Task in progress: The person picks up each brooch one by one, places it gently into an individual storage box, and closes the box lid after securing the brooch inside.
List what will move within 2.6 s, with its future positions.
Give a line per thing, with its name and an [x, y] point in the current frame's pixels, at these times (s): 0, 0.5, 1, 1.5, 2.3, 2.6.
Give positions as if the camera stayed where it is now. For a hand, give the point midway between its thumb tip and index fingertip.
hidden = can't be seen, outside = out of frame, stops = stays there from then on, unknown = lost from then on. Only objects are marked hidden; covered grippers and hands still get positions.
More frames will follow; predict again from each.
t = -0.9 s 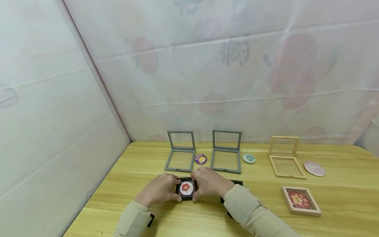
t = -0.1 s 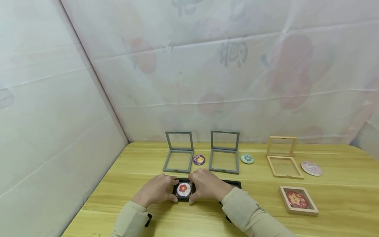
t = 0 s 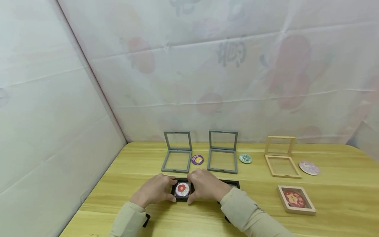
left hand: [178, 196] [178, 195] [181, 190] [184, 176] [192, 171] unknown
right hand: [191, 197] [190, 197] [195, 189] [209, 180] [226, 172] unknown

